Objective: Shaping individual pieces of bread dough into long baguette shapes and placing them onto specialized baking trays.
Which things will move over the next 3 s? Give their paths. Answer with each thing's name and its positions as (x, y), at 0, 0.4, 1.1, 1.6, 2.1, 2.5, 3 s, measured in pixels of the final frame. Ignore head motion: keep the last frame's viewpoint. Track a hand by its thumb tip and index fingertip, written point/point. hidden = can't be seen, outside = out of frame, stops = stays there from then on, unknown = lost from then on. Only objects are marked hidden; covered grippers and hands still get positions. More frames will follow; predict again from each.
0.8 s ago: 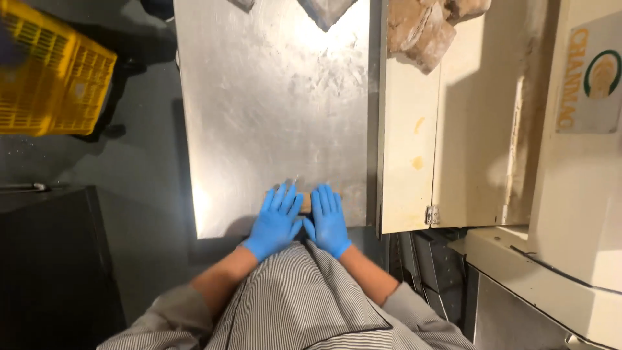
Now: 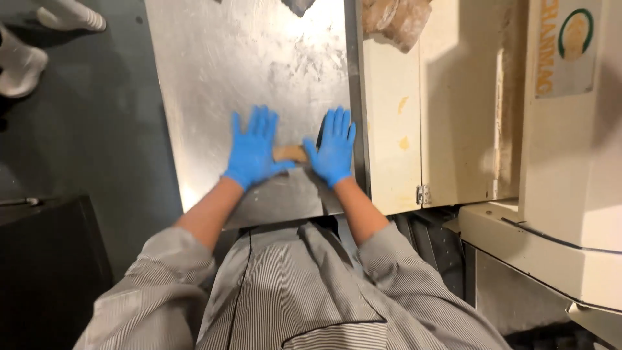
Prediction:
tan tapered dough roll: (290, 154) (310, 173) (498, 342) outside outside outside hidden
left hand: (293, 166)/(272, 115) (289, 198)/(298, 169) (443, 331)/(445, 303) outside outside outside (385, 318)/(375, 283)
right hand: (304, 140)/(333, 110) (299, 177)/(314, 149) (469, 342)/(511, 328) outside outside outside (432, 192)/(438, 179)

